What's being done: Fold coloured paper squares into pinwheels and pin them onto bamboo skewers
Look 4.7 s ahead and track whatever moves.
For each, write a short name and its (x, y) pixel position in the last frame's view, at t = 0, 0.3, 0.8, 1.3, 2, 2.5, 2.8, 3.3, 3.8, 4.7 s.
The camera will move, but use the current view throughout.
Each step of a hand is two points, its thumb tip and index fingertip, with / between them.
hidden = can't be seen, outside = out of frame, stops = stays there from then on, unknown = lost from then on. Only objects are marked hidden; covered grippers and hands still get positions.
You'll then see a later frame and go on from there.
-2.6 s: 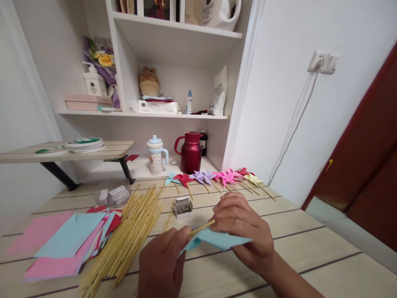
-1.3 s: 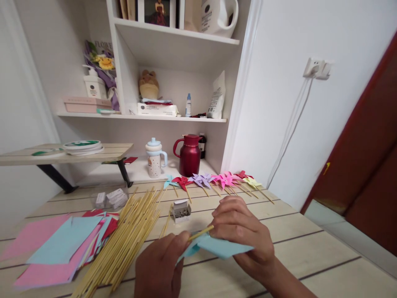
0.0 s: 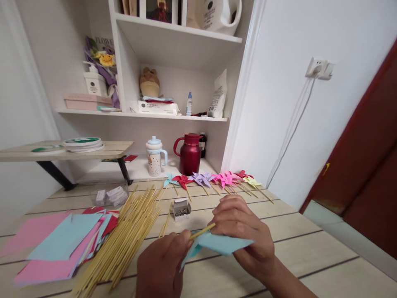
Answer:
light blue paper pinwheel: (214, 243) (213, 242) (216, 242) (196, 237) (202, 231) (209, 234) (209, 234) (209, 236) (211, 237) (215, 237)
bamboo skewer: (194, 237) (193, 236) (193, 237) (158, 214) (189, 226) (191, 228) (191, 230) (192, 231) (192, 233) (193, 235)
left hand: (188, 250)/(191, 237) (185, 250)/(190, 236) (186, 250)/(190, 238) (159, 217)/(165, 216) (186, 233)/(193, 233) (183, 240)/(192, 232) (183, 243)/(192, 233) (181, 244)/(189, 232) (185, 246)/(192, 234) (186, 249)/(191, 233)
right hand: (223, 234)/(211, 235) (222, 232)/(211, 234) (221, 233)/(212, 234) (205, 231)/(198, 233) (209, 223)/(201, 223) (216, 226)/(206, 224) (217, 226)/(207, 225) (215, 228)/(207, 228) (217, 229)/(207, 229) (219, 226)/(211, 232)

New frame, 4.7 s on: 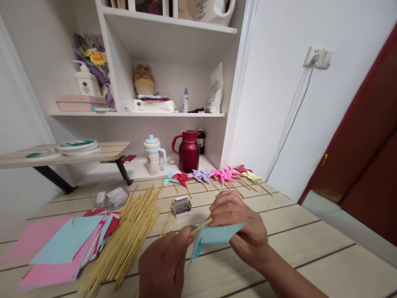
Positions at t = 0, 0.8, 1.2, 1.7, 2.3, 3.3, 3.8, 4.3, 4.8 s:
light blue paper pinwheel: (214, 235) (217, 240) (220, 243) (217, 241) (219, 246) (207, 230) (169, 201) stops
bamboo skewer: (193, 233) (195, 239) (195, 243) (194, 241) (195, 242) (193, 232) (169, 224) (168, 241) (168, 241)
left hand: (186, 247)/(191, 231) (184, 248)/(189, 231) (181, 252)/(188, 234) (183, 248)/(188, 232) (183, 250)/(189, 233) (182, 242)/(188, 230) (171, 216)/(175, 221) (173, 220)/(177, 219) (171, 217)/(173, 217)
right hand: (218, 224)/(210, 230) (219, 226)/(217, 231) (222, 232)/(211, 231) (222, 230)/(211, 231) (219, 238)/(214, 226) (209, 221)/(210, 224) (218, 203)/(213, 186) (178, 246)/(179, 251) (172, 265)/(177, 264)

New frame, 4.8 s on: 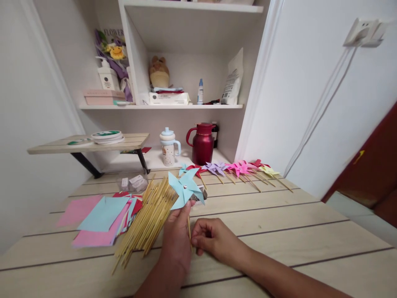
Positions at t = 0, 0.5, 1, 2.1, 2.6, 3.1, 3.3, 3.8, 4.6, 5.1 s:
light blue paper pinwheel: (185, 188) (186, 187) (191, 188) (182, 183) (192, 171) (175, 179) (174, 180) (176, 178) (177, 177) (188, 165)
bamboo skewer: (189, 222) (192, 221) (190, 210) (190, 217) (197, 200) (189, 207) (189, 209) (192, 206) (191, 204) (199, 191)
left hand: (191, 202)/(192, 202) (192, 202)/(194, 202) (201, 206)/(194, 200) (191, 198)/(195, 204) (210, 209)/(211, 206) (191, 201)/(192, 202) (192, 202)/(191, 202) (195, 202)/(194, 204) (194, 202)/(194, 205) (188, 200)/(186, 200)
right hand: (192, 242)/(196, 242) (191, 243)/(198, 243) (194, 236)/(201, 238) (190, 243)/(198, 245) (196, 230)/(202, 232) (198, 233)/(201, 232) (202, 215)/(199, 227) (197, 228)/(203, 229) (196, 228)/(203, 229) (204, 213)/(209, 217)

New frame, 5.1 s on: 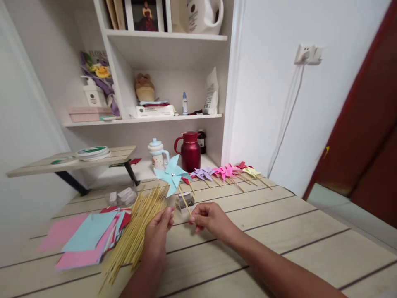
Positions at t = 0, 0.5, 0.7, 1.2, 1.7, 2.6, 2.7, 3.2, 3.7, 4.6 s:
light blue paper pinwheel: (172, 175) (199, 160) (196, 160) (193, 167) (192, 171) (196, 174) stops
bamboo skewer: (184, 199) (205, 181) (202, 179) (201, 180) (199, 183) (202, 188) stops
left hand: (173, 208)/(174, 208) (173, 207)/(178, 213) (176, 209)/(180, 214) (182, 214)/(185, 223) (183, 216)/(185, 226) (184, 218)/(188, 227) (184, 217)/(188, 227) (189, 223)/(191, 230) (184, 227)/(187, 227) (98, 238)/(99, 235)
right hand: (188, 219)/(193, 223) (205, 192)/(205, 194) (202, 191)/(203, 189) (202, 188)/(205, 185) (203, 188)/(206, 186) (203, 188)/(204, 187) (204, 187)/(205, 187) (211, 193)/(211, 199) (209, 199)/(210, 204) (208, 204)/(211, 210)

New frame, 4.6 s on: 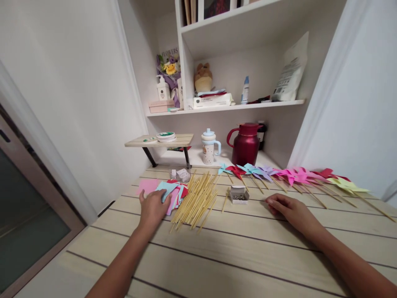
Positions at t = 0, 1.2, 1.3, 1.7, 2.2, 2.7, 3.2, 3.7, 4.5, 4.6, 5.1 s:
light blue paper square with diagonal slits: (165, 190) (258, 216) (260, 216) (266, 203) (273, 205) (265, 215) (269, 215) (270, 218) (275, 217) (274, 217) (251, 206)
left hand: (169, 195)/(168, 194) (249, 235)/(261, 230) (249, 231)/(261, 228) (218, 179)/(220, 172) (249, 200)/(253, 201) (262, 212)/(264, 223) (265, 217)/(263, 230) (259, 211)/(269, 227) (262, 216)/(268, 238) (262, 215)/(267, 232) (247, 204)/(242, 213)
right hand: (268, 200)/(269, 209) (275, 188)/(252, 197) (268, 199)/(254, 194) (273, 194)/(267, 181) (277, 193)/(275, 179) (269, 202)/(262, 190) (272, 198)/(266, 184) (274, 199)/(267, 186) (283, 197)/(275, 186) (280, 198)/(272, 187) (279, 195)/(271, 180)

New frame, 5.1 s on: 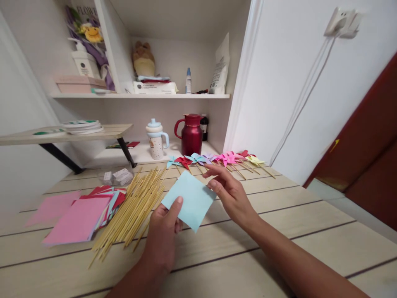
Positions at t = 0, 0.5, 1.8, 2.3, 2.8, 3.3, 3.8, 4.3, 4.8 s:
light blue paper square with diagonal slits: (189, 199) (172, 191) (176, 197) (181, 197) (182, 195) (185, 192) (188, 190) (182, 195) (187, 197)
left hand: (184, 198)/(181, 210) (165, 191)/(164, 205) (174, 195)/(174, 202) (179, 197)/(180, 198) (184, 199)/(187, 197) (182, 198)/(186, 194) (183, 201)/(186, 208) (185, 200)/(184, 200) (184, 203)/(189, 212)
right hand: (210, 181)/(205, 167) (196, 202)/(195, 175) (187, 219)/(184, 197) (190, 217)/(182, 211) (189, 214)/(188, 218) (192, 207)/(191, 211) (195, 202)/(196, 205) (190, 212)/(192, 216) (192, 205)/(197, 209)

